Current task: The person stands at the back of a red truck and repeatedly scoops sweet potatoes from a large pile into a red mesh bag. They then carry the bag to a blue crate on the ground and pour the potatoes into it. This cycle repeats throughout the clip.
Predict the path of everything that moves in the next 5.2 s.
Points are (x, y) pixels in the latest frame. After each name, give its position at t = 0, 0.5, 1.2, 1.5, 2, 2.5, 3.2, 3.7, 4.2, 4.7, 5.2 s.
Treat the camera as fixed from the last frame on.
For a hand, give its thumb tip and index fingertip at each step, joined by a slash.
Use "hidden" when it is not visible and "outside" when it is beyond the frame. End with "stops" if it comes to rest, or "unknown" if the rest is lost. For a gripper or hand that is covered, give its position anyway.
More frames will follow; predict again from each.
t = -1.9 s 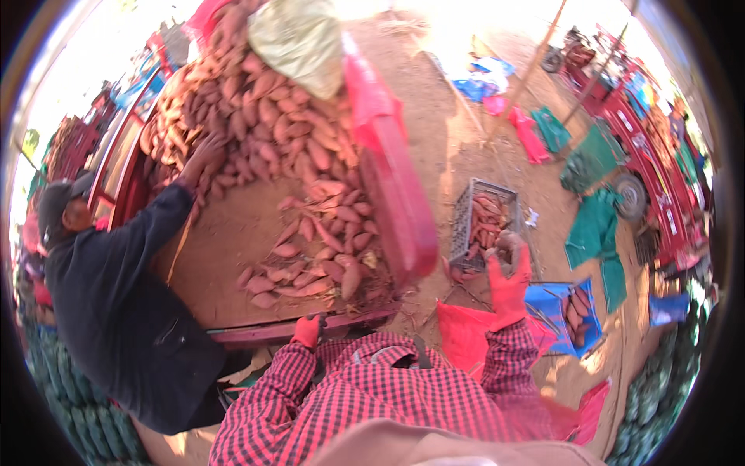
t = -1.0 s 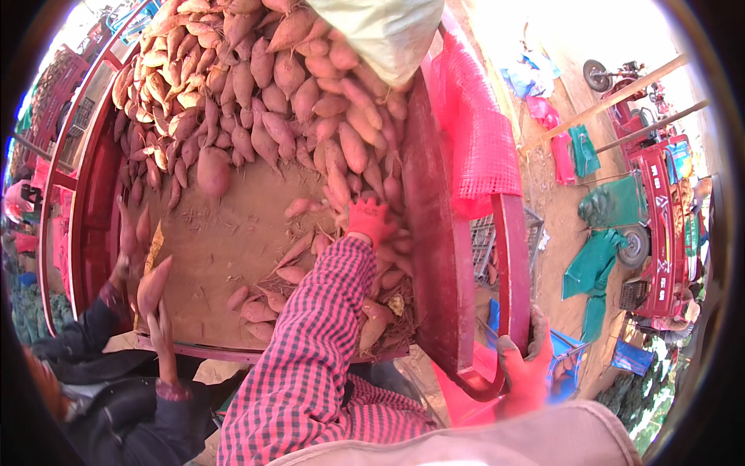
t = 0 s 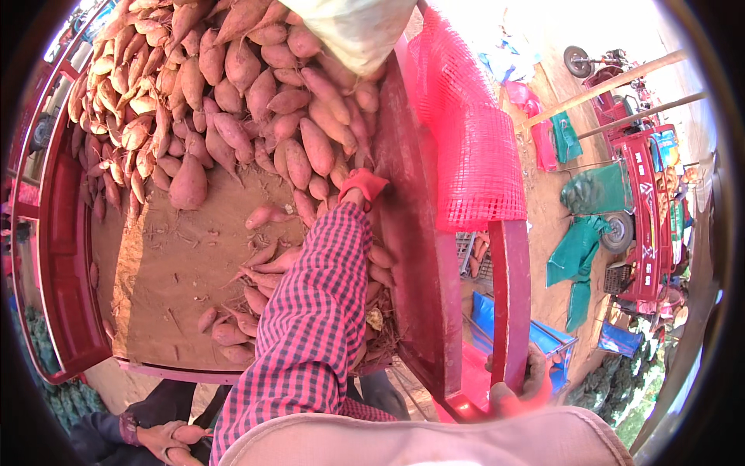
pair of tapered sweet potatoes: (362, 167) (326, 317) (371, 377) (374, 384) (392, 429) (537, 414) hidden hidden hidden hidden hidden
plump and slender sweet potato pair: hidden hidden hidden (304, 207) (235, 335) (465, 453) (524, 422) hidden hidden hidden hidden
large pointed sweet potato: hidden hidden hidden hidden hidden hidden hidden hidden (288, 258) (291, 256) (226, 265)
small sweet potato: hidden hidden hidden hidden hidden hidden hidden hidden (358, 268) (358, 268) (356, 250)
left hand: (386, 188)/(368, 179) (335, 299)/(337, 285) (319, 230)/(308, 218) (339, 213)/(313, 200) (194, 343)/(251, 324) outside/(460, 455) (516, 426)/(513, 414) (356, 399)/(354, 399) (311, 353)/(306, 345) (296, 266)/(286, 251) (223, 255)/(234, 242)
right hand: (501, 388)/(516, 342) (391, 424)/(421, 392) (362, 415)/(352, 363) (376, 419)/(364, 371) (397, 459)/(378, 414) (547, 419)/(543, 405) (542, 418)/(540, 409) (500, 378)/(495, 372) (352, 358)/(369, 330) (363, 332)/(366, 312) (337, 259)/(364, 257)

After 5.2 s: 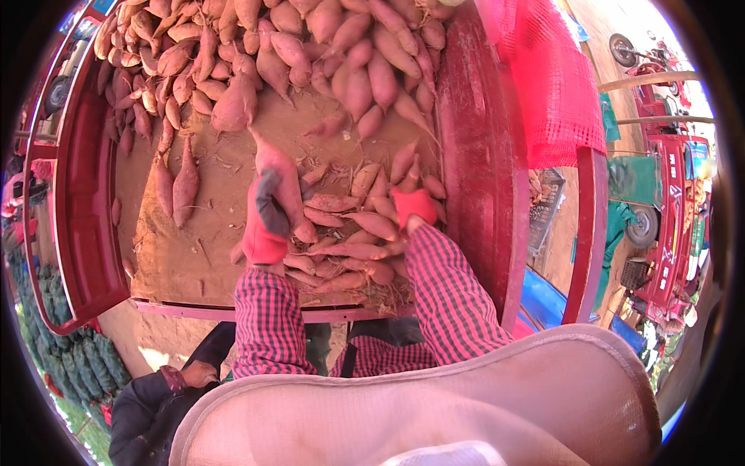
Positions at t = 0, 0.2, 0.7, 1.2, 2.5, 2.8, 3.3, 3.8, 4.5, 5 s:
large pointed sweet potato: (279, 181) (294, 209) (307, 223) (310, 276) (526, 387) (549, 384) (599, 374) hidden hidden hidden
small sweet potato: (410, 183) (408, 184) (331, 195) (364, 236) hidden hidden hidden hidden hidden hidden
left hand: (276, 171)/(287, 160) (283, 201)/(305, 192) (291, 214)/(310, 206) (270, 263)/(317, 241) (524, 387)/(512, 377) (553, 366)/(540, 373) (590, 344)/(589, 337) (388, 347)/(381, 342) (351, 304)/(353, 297) (366, 292)/(360, 273)
right hand: (389, 192)/(413, 194) (392, 182)/(400, 187) (326, 193)/(331, 184) (372, 253)/(365, 217) (562, 367)/(560, 354) (564, 370)/(561, 378) (533, 371)/(533, 367) (475, 349)/(473, 339) (373, 264)/(382, 252) (353, 268)/(366, 245)

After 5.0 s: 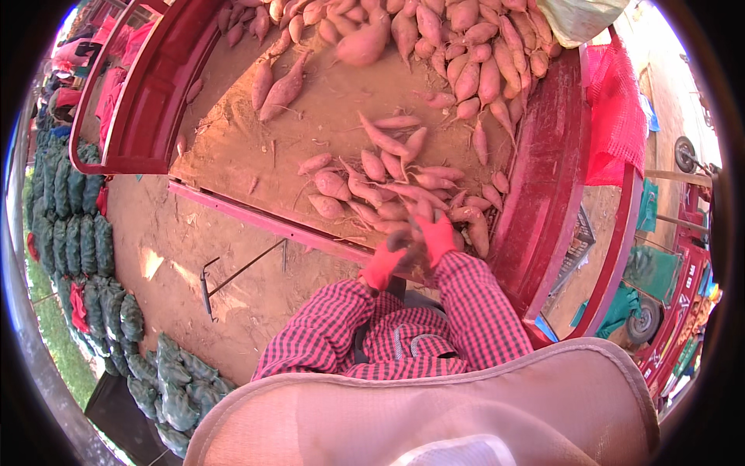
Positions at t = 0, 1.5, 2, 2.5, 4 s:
handful of sweet potatoes: hidden hidden (483, 235) (459, 251) (462, 275)
left hand: (409, 249)/(408, 232) (454, 304)/(451, 305) (459, 172)/(448, 170) (451, 233)/(463, 207) (425, 165)/(422, 151)
right hand: (407, 223)/(423, 209) (475, 195)/(485, 190) (475, 229)/(482, 222) (466, 227)/(451, 217) (485, 282)/(457, 260)

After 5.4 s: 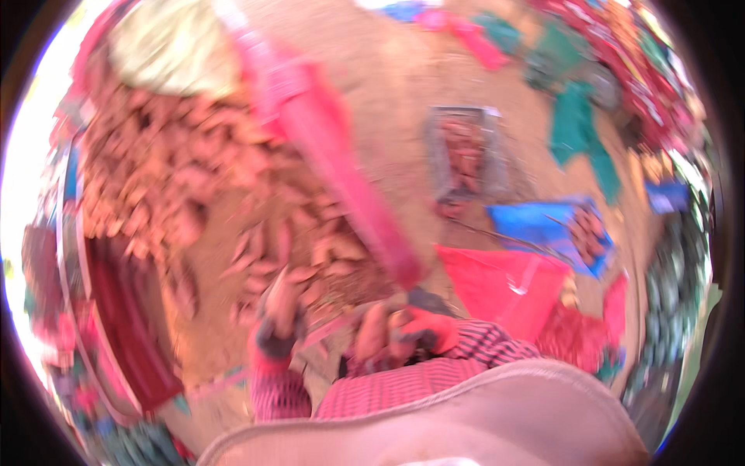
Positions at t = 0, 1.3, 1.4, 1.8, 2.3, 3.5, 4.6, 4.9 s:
left hand: (267, 317)/(279, 292) (353, 335)/(351, 325) (333, 326)/(338, 324) (334, 335)/(327, 331) (316, 299)/(317, 301) (223, 270)/(207, 270) (238, 175)/(233, 173) (247, 143)/(229, 162)
right hand: (394, 299)/(374, 313) (570, 269)/(565, 265) (559, 267)/(556, 270) (488, 278)/(494, 271) (337, 264)/(340, 246) (309, 258)/(310, 234) (313, 224)/(320, 196) (312, 235)/(309, 209)

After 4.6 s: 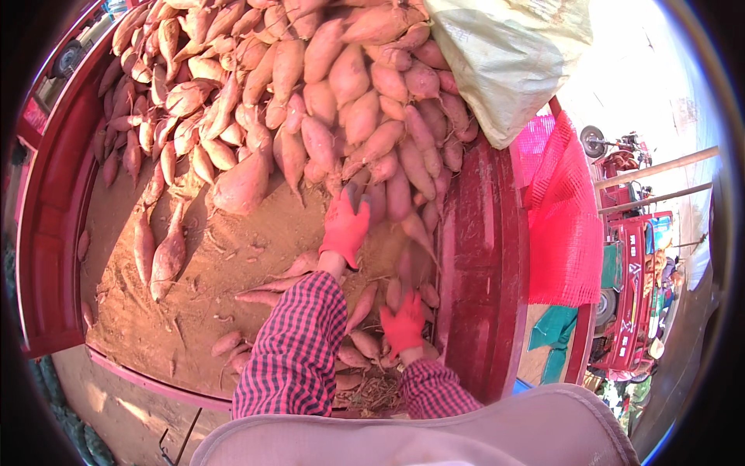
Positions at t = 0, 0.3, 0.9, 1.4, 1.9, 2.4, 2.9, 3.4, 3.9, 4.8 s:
handful of short sweet potatoes: hidden (386, 305) (418, 294) (421, 291) (423, 332) (395, 357) (414, 334) outside (533, 434) hidden
plump oval sweet potato: (382, 140) (382, 140) (382, 140) (382, 140) (382, 140) (361, 205) (407, 317) outside (546, 459) (546, 419)
left hand: (367, 200)/(354, 185) (394, 169)/(349, 159) (355, 256)/(328, 242) (382, 308)/(372, 300) (417, 295)/(421, 272) (343, 193)/(370, 203) (385, 316)/(390, 295) outside/(488, 436) (552, 456)/(548, 438) unknown
right hand: (381, 306)/(408, 286) (369, 314)/(388, 289) (415, 296)/(416, 288) (422, 290)/(415, 276) (421, 319)/(412, 307) (410, 343)/(396, 335) (415, 349)/(399, 338) outside (542, 441)/(539, 438) (536, 416)/(545, 414)

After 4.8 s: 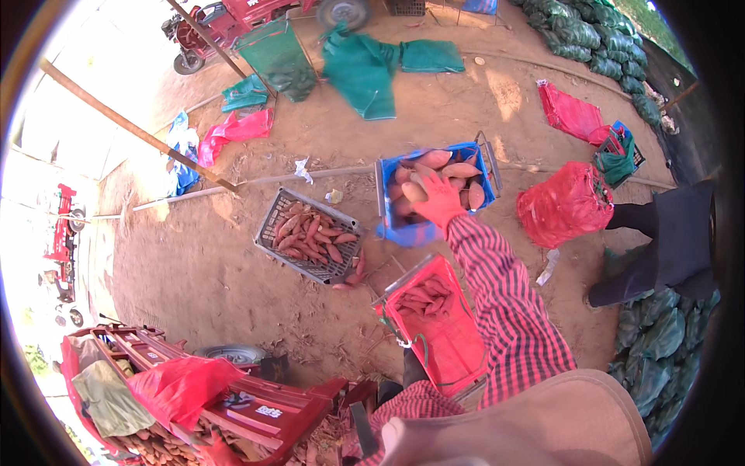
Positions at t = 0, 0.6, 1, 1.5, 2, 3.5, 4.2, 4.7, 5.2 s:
long thin sweet potato: hidden hidden hidden hidden hidden hidden (216, 405) (223, 435) (209, 449)
right hand: (414, 203)/(419, 175) (391, 196)/(399, 176) (414, 184)/(422, 163) (424, 180)/(437, 169) (385, 247)/(395, 220) (218, 447)/(216, 435) (230, 449)/(224, 439) (213, 443)/(198, 428) (216, 454)/(211, 446)

